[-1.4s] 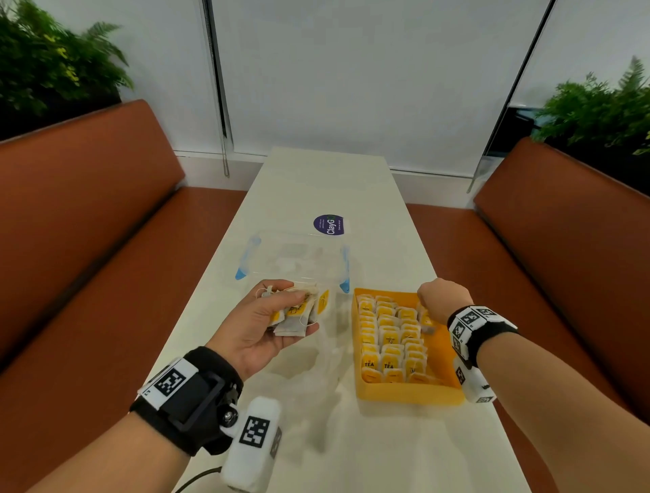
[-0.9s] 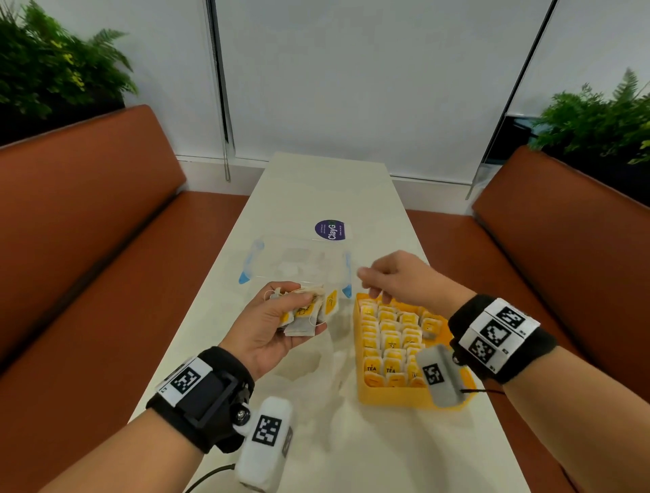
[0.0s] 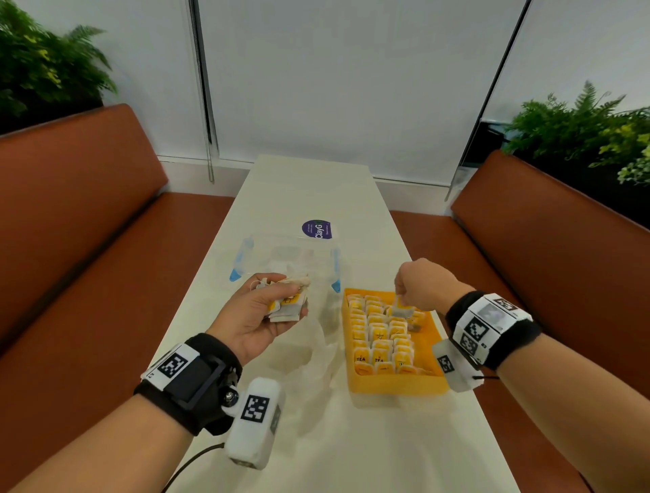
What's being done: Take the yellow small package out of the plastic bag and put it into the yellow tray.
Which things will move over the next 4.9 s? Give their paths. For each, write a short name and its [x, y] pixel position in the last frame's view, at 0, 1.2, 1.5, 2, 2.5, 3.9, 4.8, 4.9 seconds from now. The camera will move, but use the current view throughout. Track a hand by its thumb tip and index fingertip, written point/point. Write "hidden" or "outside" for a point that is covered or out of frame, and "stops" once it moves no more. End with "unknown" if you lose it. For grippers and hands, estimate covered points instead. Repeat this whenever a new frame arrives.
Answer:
bunch of yellow tea bags: [285, 302] [292, 305] [298, 312] [293, 309] [290, 314] [294, 315] [290, 315] [289, 315]
yellow tea bag: hidden hidden [310, 298] [307, 289] [318, 286] [414, 319] stops
left hand: [298, 289]/[287, 281] [307, 292]/[294, 282] [314, 301]/[301, 287] [307, 301]/[299, 280] [304, 300]/[298, 288] [311, 302]/[302, 292] [306, 304]/[298, 294] [304, 303]/[296, 292]
right hand: [406, 294]/[400, 292] [357, 272]/[360, 277] [323, 297]/[309, 278] [317, 298]/[311, 299] [314, 292]/[310, 270] [428, 302]/[423, 308] [428, 313]/[423, 316] [428, 316]/[424, 318]

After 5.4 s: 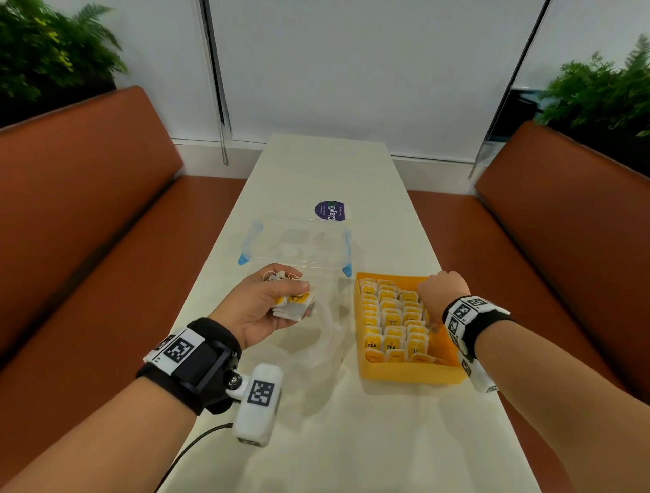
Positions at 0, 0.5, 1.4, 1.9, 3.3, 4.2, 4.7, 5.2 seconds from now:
yellow tea bag: hidden hidden [302, 292] [304, 271] [432, 314] hidden hidden hidden
yellow tea bag: hidden hidden hidden hidden [304, 284] [300, 285] [293, 288] [292, 276]
left hand: [309, 289]/[299, 278] [307, 287]/[298, 277] [308, 273]/[313, 270] [312, 280]/[313, 268] [316, 289]/[316, 277] [304, 268]/[308, 275] [295, 262]/[314, 277] [291, 258]/[309, 277]
right hand: [430, 319]/[435, 304] [434, 307]/[434, 298] [308, 280]/[307, 278] [312, 267]/[315, 260] [444, 302]/[438, 305] [364, 271]/[369, 273] [290, 298]/[292, 282] [308, 267]/[303, 267]

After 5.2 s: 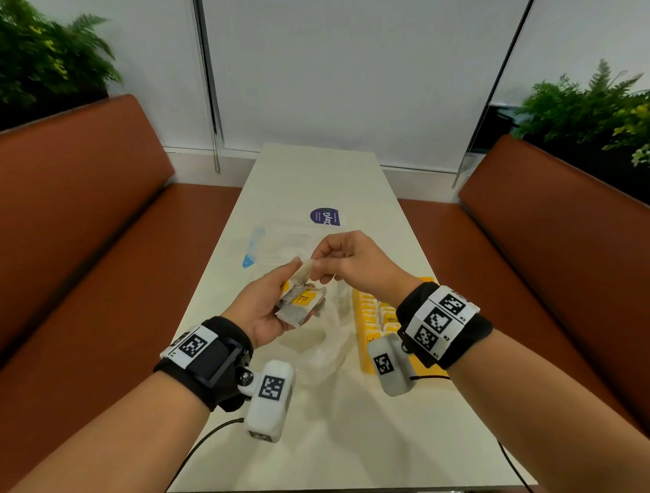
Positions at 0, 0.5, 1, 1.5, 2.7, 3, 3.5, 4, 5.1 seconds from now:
bunch of yellow tea bags: [300, 303] [307, 307] [315, 306] [315, 306] [305, 312] [301, 315] [305, 306] [308, 302] [288, 294]
yellow tea bag: [303, 273] [341, 263] [436, 314] [431, 326] hidden hidden hidden hidden hidden
yellow tea bag: hidden hidden hidden hidden [314, 287] [324, 274] [372, 277] [436, 324] hidden
yellow tea bag: [301, 305] [308, 309] [315, 308] [315, 308] [303, 317] [299, 321] [302, 334] hidden [286, 417]
left hand: [302, 257]/[317, 274] [327, 287]/[318, 279] [332, 284]/[326, 277] [333, 286]/[327, 278] [317, 294]/[325, 279] [314, 297]/[320, 278] [313, 294]/[316, 279] [316, 287]/[318, 276] [296, 278]/[297, 271]
right hand: [317, 265]/[313, 265] [344, 249]/[342, 241] [443, 300]/[436, 299] [443, 307]/[436, 312] [310, 279]/[312, 276] [331, 265]/[329, 264] [387, 269]/[369, 264] [447, 309]/[439, 312] [408, 291]/[406, 288]

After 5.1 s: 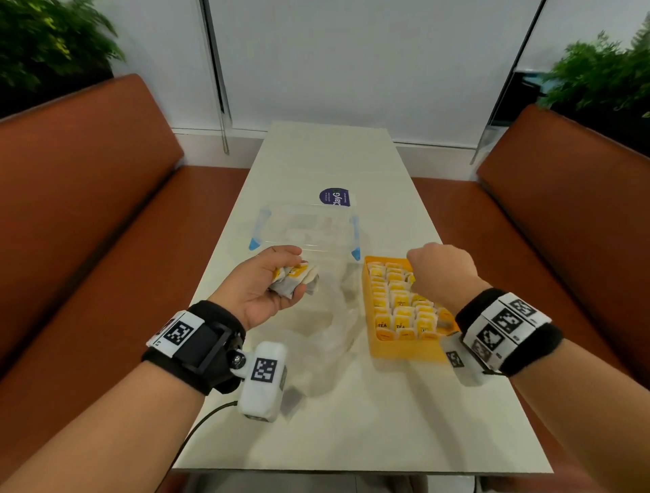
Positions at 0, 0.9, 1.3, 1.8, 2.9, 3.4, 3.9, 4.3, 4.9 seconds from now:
bunch of yellow tea bags: [292, 278] [281, 287] [288, 287] [295, 284] [303, 283] stops
yellow tea bag: [291, 401] hidden hidden [358, 346] [447, 323] hidden hidden hidden hidden
yellow tea bag: hidden hidden hidden hidden hidden hidden hidden [303, 278] [310, 260]
left hand: [301, 261]/[302, 254] [291, 269]/[293, 262] [299, 269]/[301, 261] [305, 265]/[308, 258] [313, 266]/[315, 258] [314, 265]/[315, 258] [321, 257]/[319, 260] [298, 234]/[322, 261] [309, 252]/[325, 262]
right hand: [420, 275]/[418, 271] [281, 390]/[281, 385] [290, 394]/[288, 391] [355, 330]/[355, 321] [461, 305]/[460, 301] [449, 303]/[447, 299] [409, 277]/[413, 265] [300, 280]/[300, 250] [309, 257]/[314, 258]

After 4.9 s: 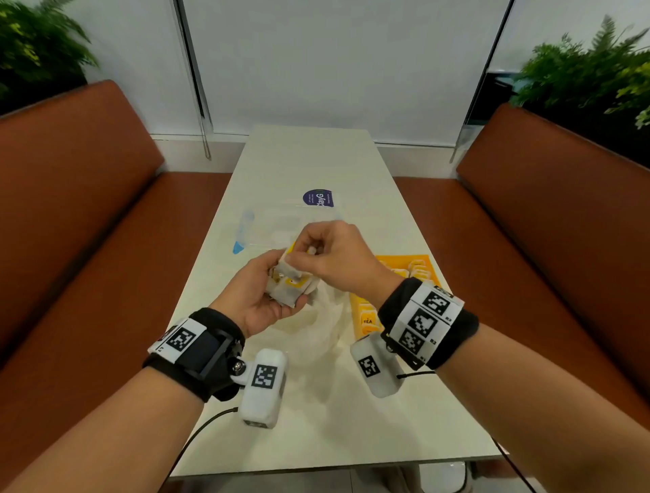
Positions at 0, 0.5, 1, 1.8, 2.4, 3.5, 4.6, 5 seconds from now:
yellow tea bag: [291, 260] [434, 288] [429, 312] hidden hidden hidden hidden hidden
yellow tea bag: hidden [292, 286] [292, 289] [297, 289] [291, 293] [432, 316] hidden hidden
left hand: [290, 252]/[307, 262] [305, 267]/[305, 266] [304, 271]/[305, 269] [296, 257]/[305, 268] [298, 271]/[308, 272] [300, 279]/[301, 274] [293, 281]/[296, 273] [290, 284]/[297, 274]
right hand: [291, 257]/[295, 258] [445, 283]/[433, 281] [437, 302]/[428, 297] [398, 291]/[411, 276] [292, 299]/[301, 281] [439, 311]/[430, 303] [420, 294]/[425, 273] [299, 289]/[303, 268]

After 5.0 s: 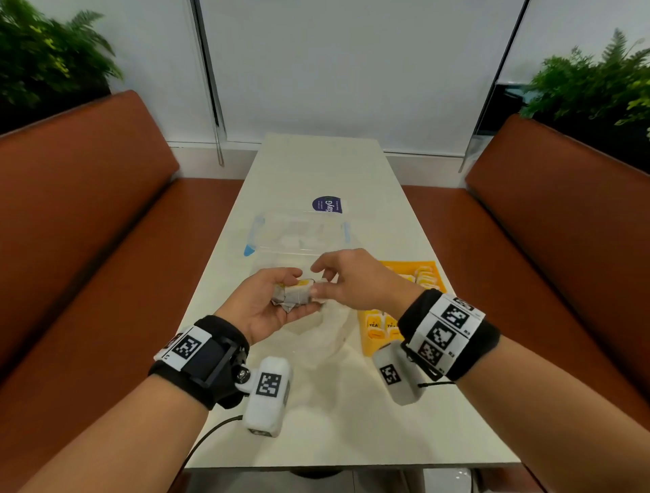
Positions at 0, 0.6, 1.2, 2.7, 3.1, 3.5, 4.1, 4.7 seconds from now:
bunch of yellow tea bags: [291, 295] [296, 300] [302, 297] [309, 289] [302, 291] [297, 294] [300, 299] [305, 296]
yellow tea bag: [299, 291] [311, 280] [362, 260] hidden hidden hidden hidden hidden
yellow tea bag: hidden hidden hidden [327, 285] [324, 286] [324, 281] [412, 292] [445, 329]
left hand: [299, 284]/[307, 275] [312, 294]/[314, 271] [317, 292]/[317, 273] [318, 283]/[318, 271] [315, 286]/[316, 269] [316, 277]/[316, 270] [315, 286]/[319, 277] [319, 284]/[317, 283]
right hand: [308, 289]/[312, 270] [307, 298]/[309, 282] [362, 259]/[353, 249] [427, 315]/[434, 294] [334, 294]/[314, 271] [329, 271]/[324, 267] [416, 283]/[413, 280] [457, 324]/[444, 319]

